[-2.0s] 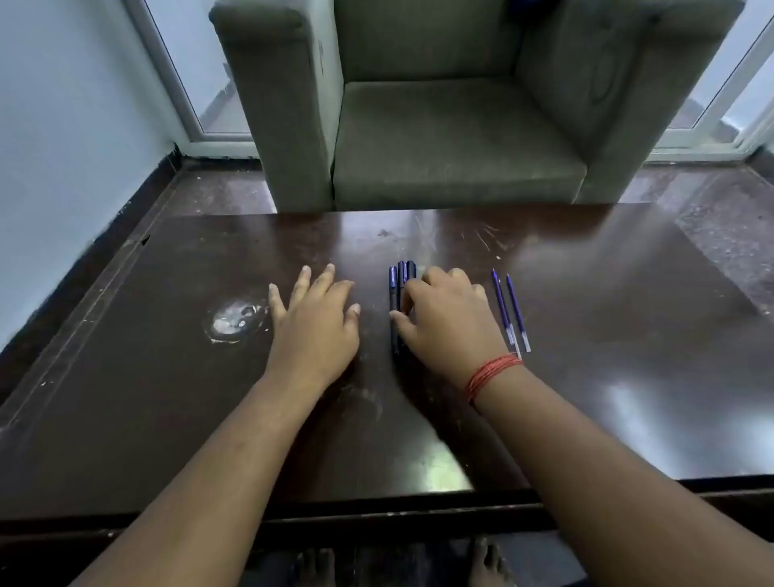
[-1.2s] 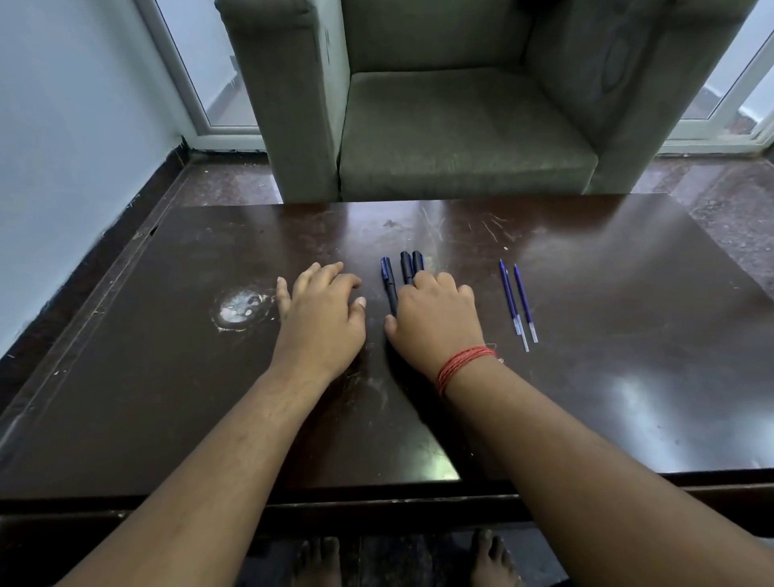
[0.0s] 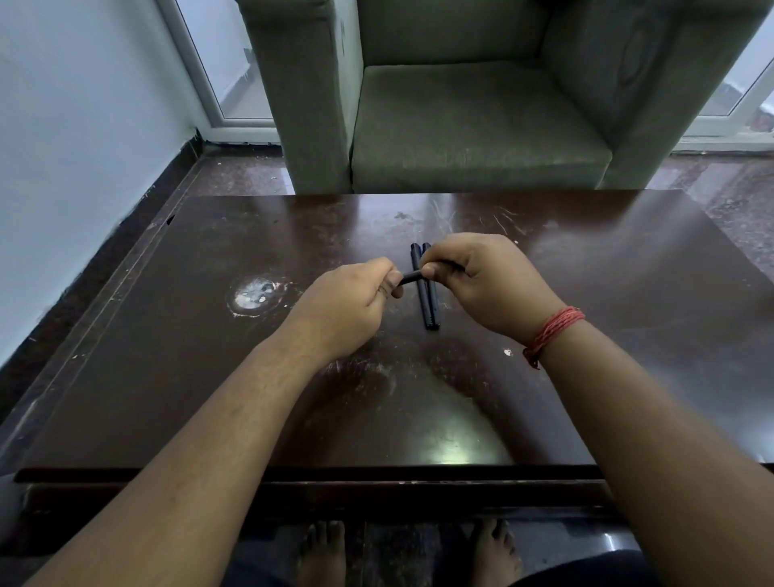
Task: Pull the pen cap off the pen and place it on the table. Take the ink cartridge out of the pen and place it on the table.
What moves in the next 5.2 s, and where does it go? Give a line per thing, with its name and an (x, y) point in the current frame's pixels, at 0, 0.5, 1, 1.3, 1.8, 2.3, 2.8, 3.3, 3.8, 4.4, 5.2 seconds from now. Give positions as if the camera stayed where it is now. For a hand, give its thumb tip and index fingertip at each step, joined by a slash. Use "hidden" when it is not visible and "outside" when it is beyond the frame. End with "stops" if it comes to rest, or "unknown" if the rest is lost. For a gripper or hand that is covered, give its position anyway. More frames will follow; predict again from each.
black pen barrel: (411, 277) (445, 232) (432, 256) (423, 265) (384, 262) (413, 282) (396, 275) (400, 289) (401, 295) (387, 288) (328, 243)
black and blue pen tip section: hidden (413, 208) (400, 238) (394, 248) (389, 236) (406, 249) (424, 263) (413, 286) (414, 292) (445, 274) (410, 284)
blue ink cartridge: hidden hidden hidden hidden hidden hidden hidden hidden hidden (410, 282) (354, 205)
left hand: (396, 265)/(397, 291) (364, 273)/(379, 260) (354, 293)/(342, 297) (353, 282)/(334, 294) (382, 275)/(385, 285) (399, 277)/(399, 283) (378, 274)/(379, 291) (389, 284)/(388, 297) (392, 287)/(389, 301) (375, 281)/(373, 295) (317, 248)/(337, 228)
right hand: (422, 263)/(423, 272) (469, 244)/(459, 245) (458, 265)/(446, 265) (449, 271)/(440, 270) (424, 264)/(429, 277) (431, 265)/(432, 283) (405, 279)/(406, 253) (413, 274)/(416, 285) (421, 282)/(417, 288) (441, 276)/(435, 267) (420, 282)/(416, 283)

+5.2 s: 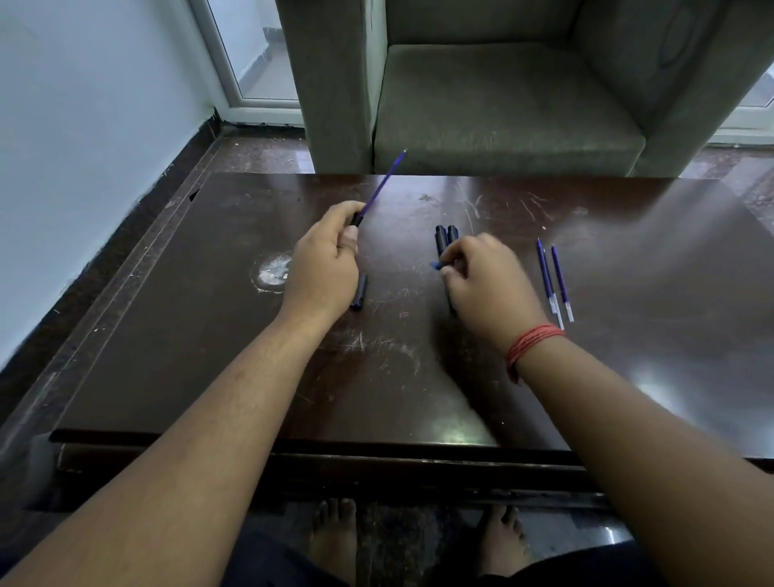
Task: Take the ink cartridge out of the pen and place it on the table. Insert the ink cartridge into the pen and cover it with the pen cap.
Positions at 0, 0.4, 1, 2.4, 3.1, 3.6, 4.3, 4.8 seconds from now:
black pen barrel: (358, 219) (362, 223) (409, 245) (359, 228) (387, 248) (392, 250) (395, 253) (401, 254)
black and blue pen tip section: (438, 265) hidden hidden (397, 295) stops
blue ink cartridge: (385, 182) (384, 182) (444, 211) hidden (434, 289) stops
blue ink cartridge: (545, 276) (545, 276) (545, 276) (545, 276) (545, 276) (545, 276) (557, 251) (544, 250)
left hand: (347, 224)/(367, 205) (351, 229)/(370, 211) (402, 250)/(421, 227) (351, 231)/(370, 212) (385, 249)/(385, 253) (388, 251)/(387, 252) (392, 255)/(393, 256) (397, 256)/(398, 258)
right hand: (448, 263)/(444, 264) (392, 285)/(407, 282) (439, 217)/(431, 232) (424, 275)/(423, 268) (571, 251)/(576, 256) (547, 269)/(558, 271) (555, 268)/(558, 269) (528, 248)/(536, 259)

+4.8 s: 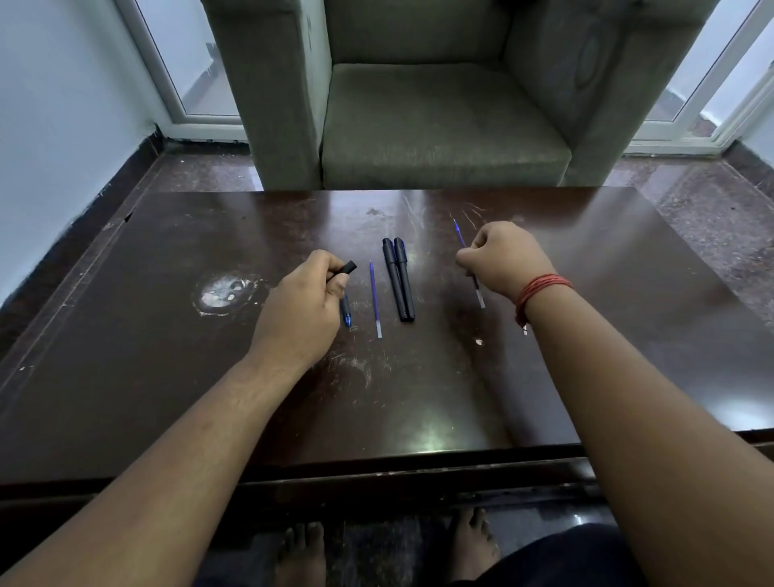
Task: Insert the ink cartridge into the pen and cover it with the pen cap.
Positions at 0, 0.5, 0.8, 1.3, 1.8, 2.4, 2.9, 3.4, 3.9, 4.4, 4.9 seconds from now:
black pen barrel: (345, 269) (370, 274) (372, 275) (365, 265) (309, 243) (328, 256) (343, 264) (349, 268) (355, 273) stops
black and blue pen tip section: (346, 312) hidden hidden hidden hidden (410, 211) (401, 224) (374, 253) (376, 262) stops
blue ink cartridge: (467, 260) (431, 217) (417, 225) (388, 232) (314, 210) (345, 234) (364, 245) hidden hidden hidden hidden
left hand: (340, 271)/(343, 273) (364, 280)/(369, 284) (365, 282)/(371, 285) (360, 273)/(363, 275) (306, 250)/(308, 246) (322, 263)/(325, 266) (337, 269)/(338, 271) (348, 274)/(349, 277) (351, 277)/(353, 279) stops
right hand: (467, 257)/(475, 266) (429, 219)/(430, 214) (419, 226)/(419, 218) (381, 242)/(378, 236) (331, 307)/(348, 295) (437, 204)/(417, 208) (424, 211)/(404, 217) (391, 248)/(375, 244) (391, 250)/(391, 256) (378, 244)/(391, 258) (390, 254)/(388, 253)

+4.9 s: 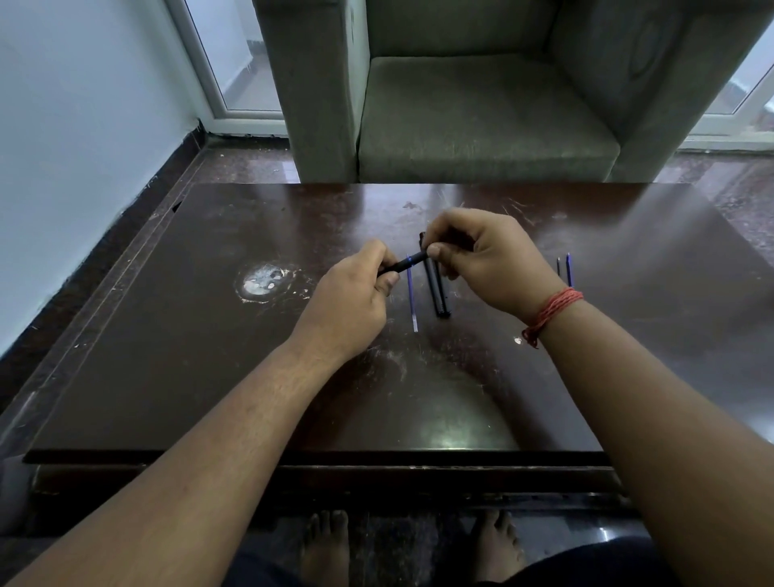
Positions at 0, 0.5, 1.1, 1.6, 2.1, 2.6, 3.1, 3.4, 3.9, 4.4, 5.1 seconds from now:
black pen barrel: (398, 266) (395, 264) (397, 264) (366, 257) (313, 222) (320, 222) (381, 241) (397, 248) (388, 253) (389, 256) (338, 284)
black pen cap with blue clip: hidden hidden hidden hidden (344, 300) (398, 256) (459, 208) (452, 209) (408, 232) (406, 235) (340, 265)
black and blue pen tip section: (418, 258) (412, 256) (413, 258) (381, 242) (321, 204) (333, 204) (399, 223) (417, 230) hidden hidden hidden
left hand: (393, 271)/(395, 273) (391, 271)/(391, 273) (389, 268)/(388, 274) (365, 259)/(353, 272) (306, 226)/(302, 246) (306, 227)/(305, 244) (368, 246)/(363, 262) (382, 253)/(375, 268) (377, 255)/(371, 267) (381, 263)/(377, 268) (344, 284)/(323, 288)
right hand: (431, 247)/(430, 246) (418, 235)/(431, 259) (421, 239)/(424, 256) (458, 212)/(464, 208) (369, 295)/(356, 269) (366, 306)/(352, 302) (484, 199)/(472, 207) (477, 200)/(464, 208) (428, 220)/(423, 225) (425, 223)/(416, 227) (471, 219)/(463, 227)

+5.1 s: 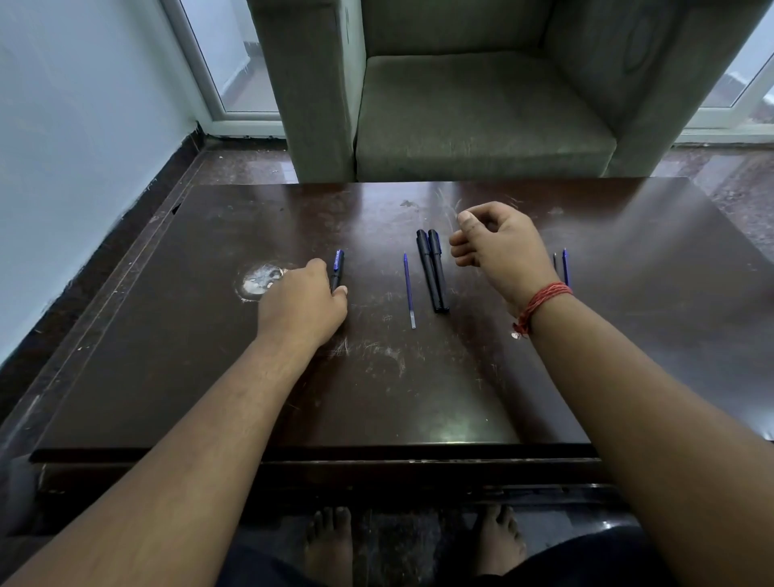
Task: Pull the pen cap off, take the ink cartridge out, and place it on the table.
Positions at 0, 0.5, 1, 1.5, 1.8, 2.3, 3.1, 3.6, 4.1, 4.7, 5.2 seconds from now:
black pen barrel: (431, 284) (431, 284) (433, 267) (435, 251) (423, 272) (400, 263) (335, 230) (339, 238) (393, 261) stops
black pen cap with blue clip: (422, 243) (422, 243) (422, 243) (429, 233) (445, 234) (434, 247) (384, 271) (386, 294) stops
black and blue pen tip section: hidden hidden hidden hidden hidden hidden (345, 208) (355, 221) (408, 258) (416, 262) (415, 257)
left hand: (341, 281)/(321, 286) (395, 266)/(376, 282) (430, 259)/(420, 263) (428, 254)/(412, 263) (419, 276)/(402, 287) (404, 263)/(406, 273) (333, 236)/(346, 244) (338, 242)/(343, 255) (388, 262)/(386, 271) (384, 258)/(383, 279) (381, 258)/(376, 278)
right hand: (466, 215)/(458, 224) (494, 204)/(490, 215) (520, 190)/(515, 205) (521, 186)/(515, 200) (464, 198)/(453, 215) (414, 247)/(415, 256) (388, 272)/(398, 270) (398, 221)/(415, 235) (418, 246)/(416, 270) (417, 238)/(415, 263) (421, 263)/(416, 256)

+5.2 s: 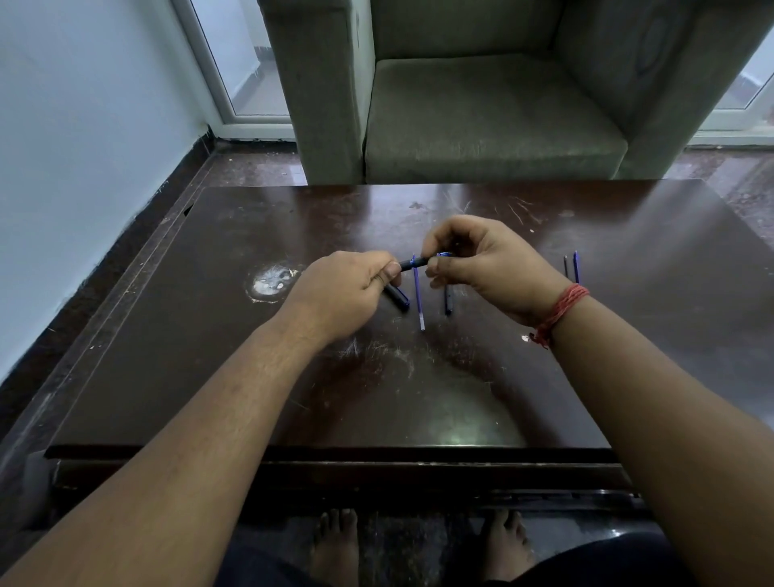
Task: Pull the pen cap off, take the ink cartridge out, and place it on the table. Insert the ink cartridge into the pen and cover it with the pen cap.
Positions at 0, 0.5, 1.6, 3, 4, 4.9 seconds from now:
black pen barrel: (405, 265) (406, 268) (384, 257) (361, 237) (382, 249) (361, 243)
black and blue pen tip section: (426, 259) (421, 265) (469, 224) (383, 298) stops
blue ink cartridge: hidden hidden (411, 247) (380, 220) (500, 182) (422, 296)
left hand: (392, 260)/(387, 280) (394, 263)/(385, 284) (370, 252)/(374, 274) (356, 239)/(361, 247) (377, 251)/(380, 250) (358, 246)/(362, 251)
right hand: (432, 265)/(427, 258) (427, 262)/(429, 254) (486, 226)/(488, 220) (540, 219)/(544, 231) (557, 163)/(558, 167) (442, 215)/(450, 224)

